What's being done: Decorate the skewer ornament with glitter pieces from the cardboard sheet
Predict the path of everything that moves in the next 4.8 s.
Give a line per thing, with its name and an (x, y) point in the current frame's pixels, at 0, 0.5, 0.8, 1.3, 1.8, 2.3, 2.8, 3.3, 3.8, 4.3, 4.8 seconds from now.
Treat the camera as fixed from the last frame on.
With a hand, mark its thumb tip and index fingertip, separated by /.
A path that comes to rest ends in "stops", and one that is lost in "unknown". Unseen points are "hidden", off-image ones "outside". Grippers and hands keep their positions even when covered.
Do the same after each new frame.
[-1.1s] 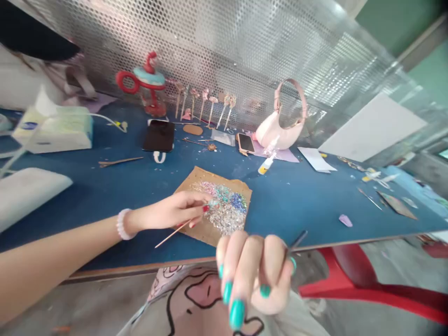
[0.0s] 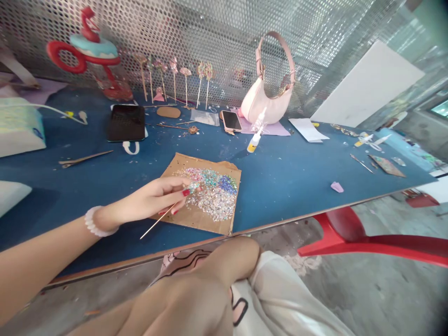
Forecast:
glitter ornament on a thin skewer: (169, 211) (167, 219) (166, 219) (166, 219) (167, 218) (168, 220) (169, 221) stops
left hand: (191, 193)/(192, 198) (192, 201)/(198, 205) (193, 199)/(200, 203) (192, 200)/(205, 200) (191, 200)/(204, 201) (192, 201)/(207, 200) (195, 200)/(209, 197) (195, 203)/(210, 198) (196, 204)/(205, 205) stops

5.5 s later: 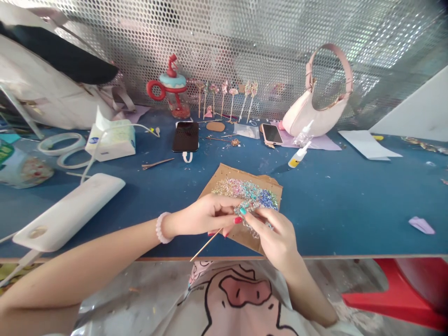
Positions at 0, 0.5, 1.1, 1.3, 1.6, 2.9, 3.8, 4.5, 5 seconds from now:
left hand: (244, 219)/(255, 216) (244, 219)/(256, 217) (243, 220)/(253, 222) (241, 221)/(252, 223) (242, 224)/(248, 226) (243, 225)/(257, 217) (241, 226)/(256, 220) (241, 226)/(250, 227) (242, 218)/(257, 213)

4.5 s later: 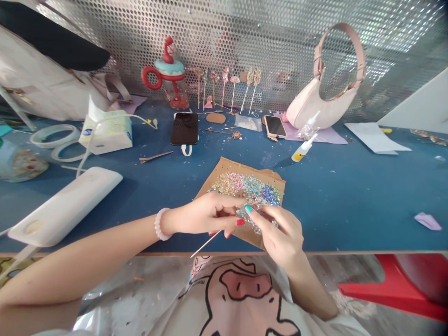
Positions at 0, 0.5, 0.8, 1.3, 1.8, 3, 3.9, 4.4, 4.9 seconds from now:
glitter ornament on a thin skewer: (218, 232) (220, 229) (231, 225) (232, 222) (231, 223) (228, 223) (228, 222) (228, 223) (224, 225)
metal tweezers: (265, 217) (264, 215) (266, 215) (263, 215) (262, 212) (259, 210) (261, 210) stops
left hand: (243, 222)/(252, 223) (244, 215)/(259, 209) (243, 211)/(259, 199) (242, 211)/(256, 204) (241, 211)/(256, 210) stops

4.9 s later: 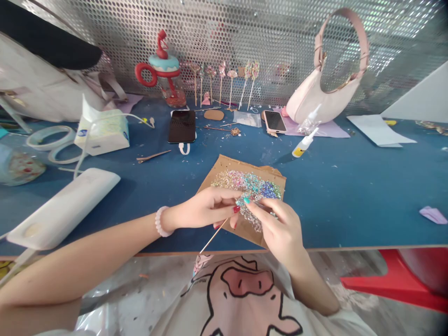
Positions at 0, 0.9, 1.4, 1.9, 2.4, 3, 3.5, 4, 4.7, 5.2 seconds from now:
glitter ornament on a thin skewer: (223, 224) (224, 224) (224, 224) (225, 224) (225, 224) (223, 222) (218, 221) (215, 215) (199, 232) (199, 228)
metal tweezers: (264, 208) (266, 208) (267, 209) (269, 212) (265, 211) (277, 212) (277, 217) (270, 221) (269, 225) (265, 226)
left hand: (242, 209)/(256, 209) (242, 211)/(256, 212) (242, 211)/(256, 211) (242, 211)/(257, 206) (242, 212)/(259, 196) (241, 210)/(257, 199) (235, 212)/(244, 211) (232, 209)/(238, 210) (225, 229)/(217, 235) (223, 227)/(214, 230)
right hand: (265, 210)/(245, 204) (265, 213)/(248, 202) (268, 213)/(252, 201) (271, 213)/(259, 201) (268, 213)/(253, 202) (270, 213)/(265, 202) (265, 215)/(264, 211) (256, 219)/(256, 218) (260, 225)/(258, 226) (255, 224)/(252, 227)

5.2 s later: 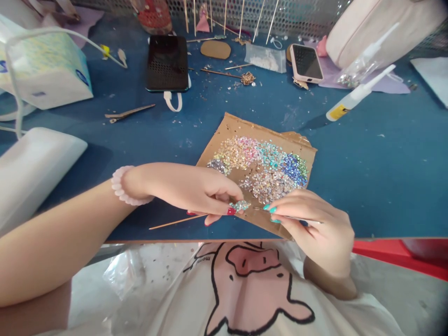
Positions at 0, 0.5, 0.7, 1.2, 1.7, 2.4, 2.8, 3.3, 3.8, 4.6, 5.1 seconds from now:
metal tweezers: (290, 217) (293, 214) (289, 213) (291, 217) (290, 215) (291, 219) (290, 217) (292, 221) (292, 223) (290, 226) (290, 236)
left hand: (231, 214)/(220, 220) (232, 212)/(218, 221) (232, 212)/(218, 222) (232, 212)/(219, 221) (232, 213)/(218, 222) (231, 213)/(219, 221) (236, 213)/(218, 221) (238, 211)/(219, 222) stops
right hand: (275, 212)/(273, 217) (277, 210)/(276, 215) (277, 210)/(277, 215) (275, 212)/(274, 219) (277, 212)/(275, 216) (274, 214)/(274, 219) (273, 213)/(275, 218) (272, 214)/(273, 220) (272, 216)/(273, 222) (272, 220)/(272, 226) (270, 227)/(271, 232)

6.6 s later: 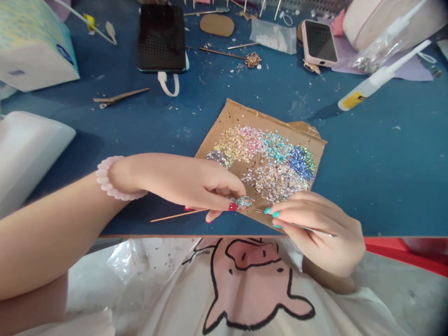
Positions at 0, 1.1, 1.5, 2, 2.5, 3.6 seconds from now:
metal tweezers: (295, 225) (300, 234) (300, 232) (298, 232) (295, 240) (297, 244)
right hand: (273, 216)/(277, 224) (277, 226)/(279, 231) (280, 224)/(284, 224) (281, 224)/(283, 224) (277, 228)/(276, 235) (275, 230)/(275, 237)

